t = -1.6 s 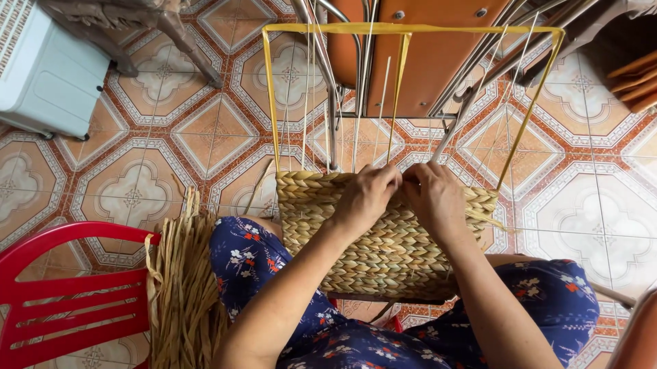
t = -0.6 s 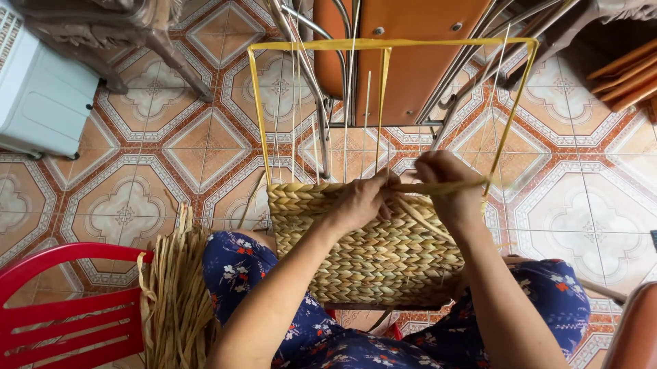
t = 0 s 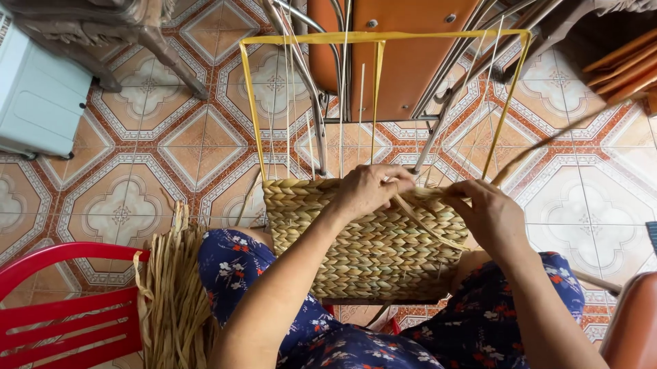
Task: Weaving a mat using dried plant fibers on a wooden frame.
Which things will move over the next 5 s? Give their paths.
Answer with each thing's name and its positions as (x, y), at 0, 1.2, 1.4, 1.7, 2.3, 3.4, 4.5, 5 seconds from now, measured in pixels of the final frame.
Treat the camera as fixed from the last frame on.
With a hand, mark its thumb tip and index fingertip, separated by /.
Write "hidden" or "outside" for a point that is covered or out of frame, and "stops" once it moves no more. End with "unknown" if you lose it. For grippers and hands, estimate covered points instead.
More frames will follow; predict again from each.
dried fiber weaving strand: (524, 157) (470, 174) (451, 177) (432, 180) (445, 194) (464, 162) (448, 195) (477, 167)
dried fiber weaving strand: (426, 225) (423, 215) (424, 215) (431, 215) (422, 206) (433, 214) hidden hidden
left hand: (403, 184)/(408, 182) (398, 189)/(406, 176) (400, 181)/(404, 172) (403, 179)/(409, 176) (406, 184)/(399, 175) (412, 185)/(414, 182) (433, 197)/(434, 165) (425, 188)/(425, 175)
right hand: (448, 197)/(452, 187) (422, 182)/(421, 174) (457, 179)/(445, 181) (450, 182)/(434, 175) (436, 204)/(444, 197) (468, 164)/(458, 166) (451, 209)/(453, 203) (452, 183)/(452, 175)

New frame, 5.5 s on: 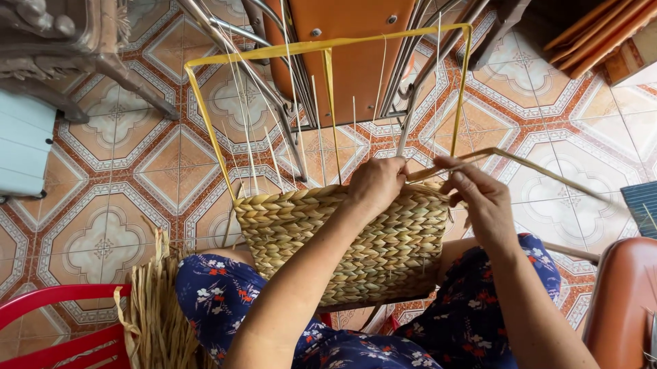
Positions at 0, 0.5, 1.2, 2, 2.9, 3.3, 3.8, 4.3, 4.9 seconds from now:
dried fiber weaving strand: (495, 153) (504, 171) (446, 191) (495, 144) (466, 189) (458, 189) (462, 163) (499, 171) (462, 184)
left hand: (404, 177)/(403, 178) (413, 177)/(414, 178) (413, 184)/(409, 182) (414, 177)/(417, 177) (410, 174)/(408, 168) (435, 186)/(435, 167) (428, 180)/(425, 174) (428, 171)/(426, 174) (417, 170)/(416, 160)
right hand: (455, 177)/(441, 166) (459, 190)/(462, 185) (446, 200)/(451, 193) (468, 172)/(455, 174) (456, 194)/(466, 192) (469, 201)/(474, 196) (438, 180)/(437, 173) (476, 174)/(464, 174) (471, 185)/(470, 182)

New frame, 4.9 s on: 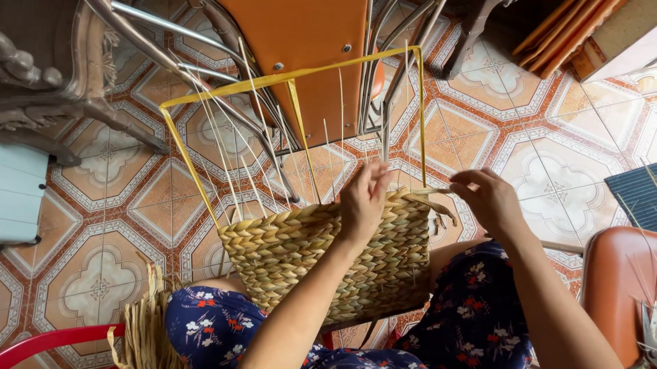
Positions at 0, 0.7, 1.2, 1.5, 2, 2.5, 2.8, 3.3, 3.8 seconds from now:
dried fiber weaving strand: (441, 191) (408, 138) (429, 130) (493, 167) (428, 196) (425, 218) (406, 218) (369, 184) (386, 177)
dried fiber weaving strand: (433, 206) (443, 209) (450, 211) (455, 214) hidden hidden hidden (419, 232) (383, 259)
left hand: (395, 181)/(394, 172) (418, 189)/(412, 180) (416, 180)/(415, 183) (416, 184)/(412, 182) (420, 179)/(419, 178) (414, 185)/(417, 176) (411, 165)/(407, 167) (395, 201)/(394, 192) (400, 198)/(404, 190)
right hand: (450, 191)/(450, 188) (420, 176)/(413, 167) (435, 163)/(428, 156) (472, 178)/(465, 181) (441, 198)/(439, 190) (425, 181)/(431, 173) (431, 192)/(419, 181) (434, 193)/(430, 173) (416, 180)/(415, 173)

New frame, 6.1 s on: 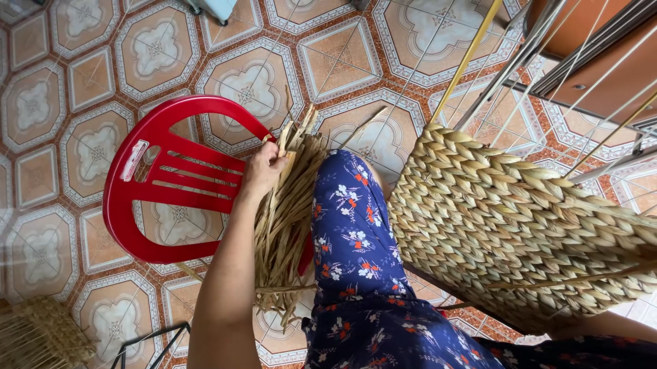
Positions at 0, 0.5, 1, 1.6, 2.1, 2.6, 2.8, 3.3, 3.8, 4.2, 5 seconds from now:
woven mat on yellow frame: (508, 231) (508, 231) (508, 231) (457, 230) (447, 226) (448, 228) (449, 227) (450, 233) stops
dried fiber weaving strand: hidden hidden hidden hidden (556, 189) (568, 194) (572, 194) (603, 131) (564, 192) (602, 220) (515, 167)
long dried fiber strand: (279, 164) (275, 158) (209, 109) (489, 197) (474, 193) (479, 203) (478, 203) (472, 208) (457, 211) (467, 212) (535, 147)
left hand: (286, 157)/(279, 157) (277, 126)/(282, 124) outside outside (654, 242)/outside outside (617, 248)/(635, 235) outside outside/(653, 244) (590, 211)/(581, 207) outside/(649, 225)

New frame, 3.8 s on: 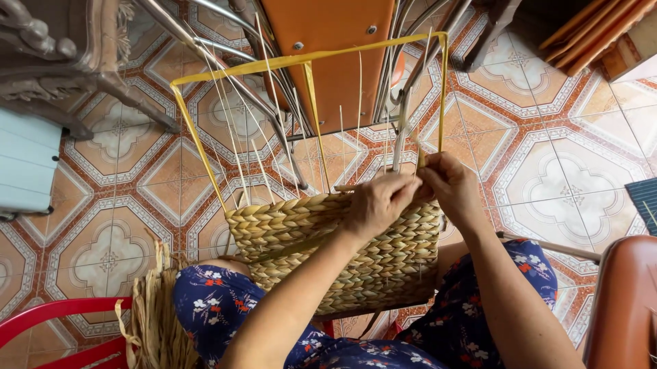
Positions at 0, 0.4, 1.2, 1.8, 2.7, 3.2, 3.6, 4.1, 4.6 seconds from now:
dried fiber weaving strand: (347, 188) (386, 187) (314, 188) hidden hidden hidden hidden hidden hidden
long dried fiber strand: (298, 246) (306, 241) (306, 173) (327, 217) (300, 234) (351, 154) (417, 143) (342, 261) (303, 276)
left hand: (416, 185)/(414, 185) (377, 186)/(372, 185) (404, 184)/(390, 181) (384, 191)/(391, 181) (399, 215)/(370, 197) (396, 198)/(376, 189) (387, 177)/(388, 175) (358, 190)/(349, 191) (353, 211)/(352, 201)
right hand: (424, 170)/(422, 169) (414, 175)/(417, 173) (401, 179)/(405, 174) (402, 178)/(394, 175) (401, 172)/(403, 159) (389, 180)/(392, 173) (403, 177)/(402, 176) (387, 179)/(389, 175) (383, 201)/(376, 177)

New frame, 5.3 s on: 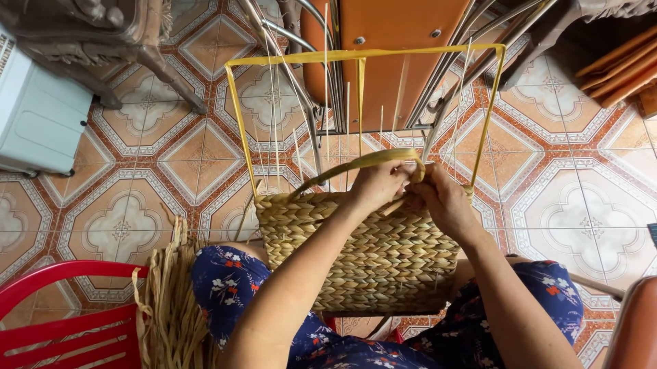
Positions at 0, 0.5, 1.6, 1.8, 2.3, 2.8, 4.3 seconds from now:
woven mat on yellow frame: (361, 249) (361, 250) (362, 251) (363, 251) (364, 251) (351, 253) (388, 250)
long dried fiber strand: (349, 166) (304, 202) (285, 243) (293, 233) (373, 196) (303, 252) (303, 252)
left hand: (406, 174)/(414, 180) (369, 203)/(350, 147) (400, 194)/(384, 185) (391, 183)/(391, 172) (374, 195)/(366, 176) (298, 215)/(296, 214) (160, 260)/(156, 265)
right hand: (419, 184)/(416, 183) (401, 187)/(399, 184) (398, 188)/(400, 178) (403, 183)/(407, 180) (395, 187)/(387, 182) (432, 179)/(427, 170) (427, 190)/(424, 194)

